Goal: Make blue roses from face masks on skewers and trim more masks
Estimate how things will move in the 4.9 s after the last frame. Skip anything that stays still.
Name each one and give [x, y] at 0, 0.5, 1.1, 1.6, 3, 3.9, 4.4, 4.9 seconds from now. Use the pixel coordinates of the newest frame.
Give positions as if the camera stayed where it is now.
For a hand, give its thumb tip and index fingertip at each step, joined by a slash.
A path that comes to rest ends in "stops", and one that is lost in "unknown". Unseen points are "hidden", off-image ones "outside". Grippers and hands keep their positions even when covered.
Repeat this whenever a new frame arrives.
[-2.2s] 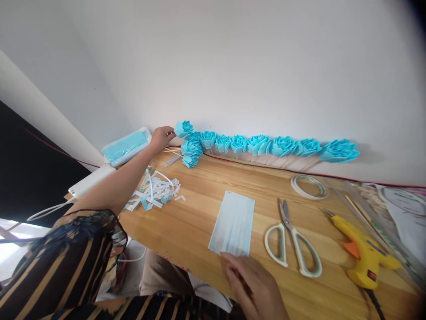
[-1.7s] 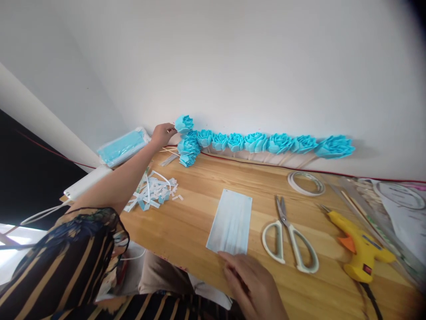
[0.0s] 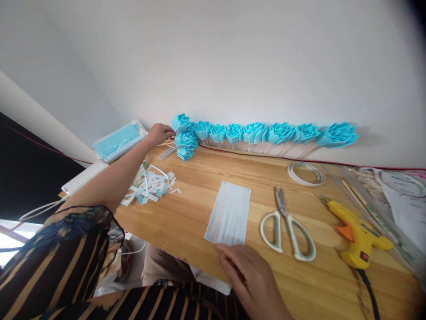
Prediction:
left hand: [177, 134]/[175, 137] [172, 135]/[173, 135] [170, 132]/[171, 133] [171, 135]/[172, 136] outside [173, 144]/[175, 141] [170, 142]/[173, 144] unknown
right hand: [225, 259]/[215, 250] [225, 258]/[216, 248] [225, 258]/[215, 250] [226, 258]/[216, 249] [262, 231]/[259, 216] [227, 194]/[222, 187] stops

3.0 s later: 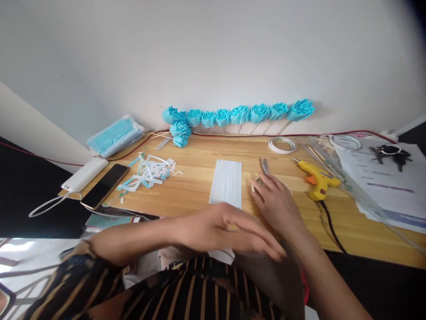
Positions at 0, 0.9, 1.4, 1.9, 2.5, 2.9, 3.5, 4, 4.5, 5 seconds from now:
left hand: [269, 251]/[287, 264] [168, 133]/[168, 131] [164, 132]/[167, 134] unknown
right hand: [255, 189]/[251, 180] [223, 168]/[219, 163] [223, 168]/[218, 164] [223, 169]/[218, 164] [221, 169]/[219, 164] [222, 164]/[217, 161] [198, 144]/[194, 138] [192, 137]/[187, 132] stops

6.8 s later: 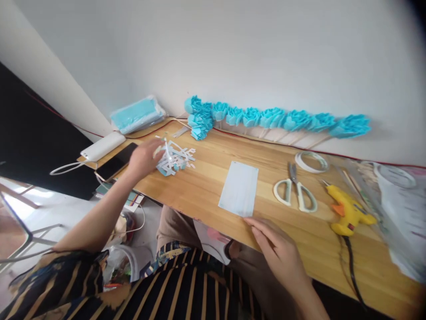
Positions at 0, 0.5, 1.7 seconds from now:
left hand: [164, 151]/[166, 143] [226, 197]/[235, 186] [188, 126]/[188, 131]
right hand: [254, 227]/[242, 220] [282, 221]/[270, 208] [251, 176]/[247, 170]

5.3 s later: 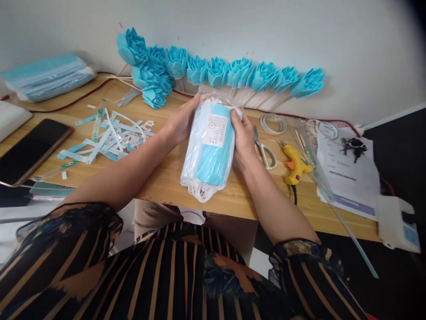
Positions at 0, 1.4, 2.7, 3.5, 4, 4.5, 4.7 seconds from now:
stack of blue face masks: [210, 145] [260, 105] [243, 104] [222, 122] stops
clear plastic mask bag: [211, 140] [272, 100] [256, 98] [234, 122] stops
left hand: [200, 92]/[206, 99] [213, 106]/[222, 102] [200, 113]/[200, 110] [199, 122]/[195, 122] [204, 120]/[204, 119] [206, 122]/[201, 109] [204, 122]/[200, 112]
right hand: [234, 107]/[226, 110] [322, 91]/[308, 89] [339, 93]/[316, 92] [216, 125]/[207, 125] [208, 121]/[205, 125] [198, 130]/[203, 135] [195, 140]/[203, 147]

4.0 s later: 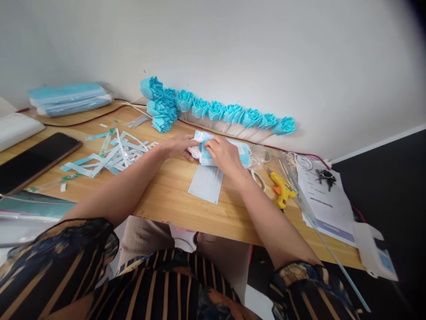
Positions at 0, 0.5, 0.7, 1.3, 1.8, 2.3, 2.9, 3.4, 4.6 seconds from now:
clear plastic mask bag: [230, 152] [231, 151] [231, 152] [239, 156] [244, 146] [324, 137] [270, 147] [251, 123] [212, 179]
left hand: [204, 146]/[203, 145] [205, 147]/[201, 136] [203, 147]/[201, 138] [203, 149]/[199, 144] [204, 143]/[200, 135] [204, 146]/[199, 139] [256, 162]/[264, 136] [240, 137]/[232, 138] [210, 168]/[208, 168]
right hand: [207, 147]/[204, 150] [199, 154]/[203, 158] [196, 162]/[201, 169] [233, 168]/[231, 171] [257, 137]/[257, 140] [380, 122]/[369, 126] [313, 106]/[301, 112] [256, 145]/[250, 137] [221, 163]/[216, 162]

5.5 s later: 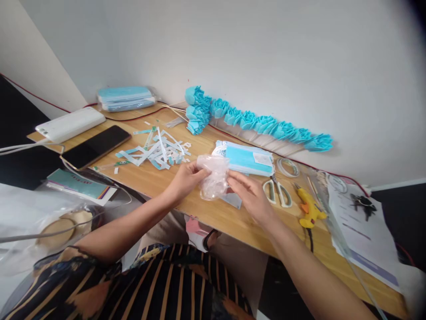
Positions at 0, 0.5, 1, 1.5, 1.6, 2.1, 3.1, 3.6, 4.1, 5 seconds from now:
clear plastic mask bag: [213, 176] [220, 183] [145, 113] [152, 119] [152, 122] [185, 140] [193, 159] hidden hidden [162, 140]
left hand: [214, 173]/[212, 174] [214, 175]/[219, 169] [133, 115]/[142, 109] [148, 119]/[150, 118] [147, 121]/[151, 121] [175, 142]/[182, 137] [192, 167]/[187, 173] unknown
right hand: [225, 180]/[220, 174] [235, 178]/[227, 182] [236, 193]/[226, 190] [250, 204]/[241, 202] [251, 207]/[242, 204] [250, 206]/[241, 203] [250, 205]/[241, 203] [250, 206]/[241, 203] [251, 206]/[240, 204] [267, 193]/[262, 187]

